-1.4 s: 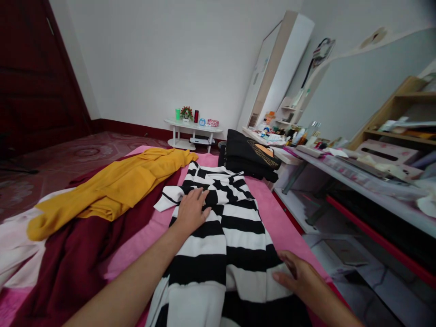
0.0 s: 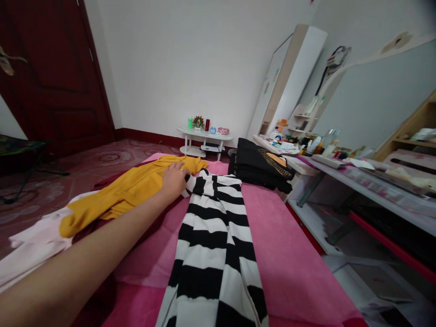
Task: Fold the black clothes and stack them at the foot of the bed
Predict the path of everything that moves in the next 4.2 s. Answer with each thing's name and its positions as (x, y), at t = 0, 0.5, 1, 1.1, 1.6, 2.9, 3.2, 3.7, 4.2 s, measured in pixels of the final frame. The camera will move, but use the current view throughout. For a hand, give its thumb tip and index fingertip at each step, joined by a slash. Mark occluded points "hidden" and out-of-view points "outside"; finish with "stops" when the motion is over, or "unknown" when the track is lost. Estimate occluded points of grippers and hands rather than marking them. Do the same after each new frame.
black and white striped sweater: (215, 243) (218, 231) (218, 227) (218, 228) (217, 231) (209, 242) (213, 244) (214, 237) (215, 268)
left hand: (186, 177)/(191, 174) (224, 211)/(229, 207) (218, 212)/(225, 215) (217, 212)/(224, 215) (217, 209)/(223, 213) (182, 164)/(179, 161) (210, 216)/(206, 214) (230, 271)/(258, 242) (233, 266)/(239, 232)

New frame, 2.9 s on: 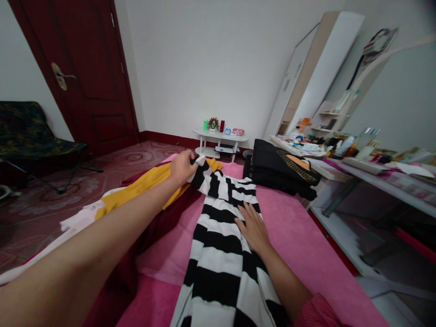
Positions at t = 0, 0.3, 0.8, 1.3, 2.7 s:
black and white striped sweater: (223, 245) (230, 250) (229, 241) (230, 274) (232, 283)
left hand: (198, 166)/(195, 162) (227, 220)/(222, 217) (246, 280)/(278, 253) (249, 274)/(256, 239) (240, 278)/(241, 270)
right hand: (238, 217)/(239, 206) (257, 210)/(251, 206) (251, 212)/(252, 208) (255, 232)/(255, 220) (254, 277)/(251, 253)

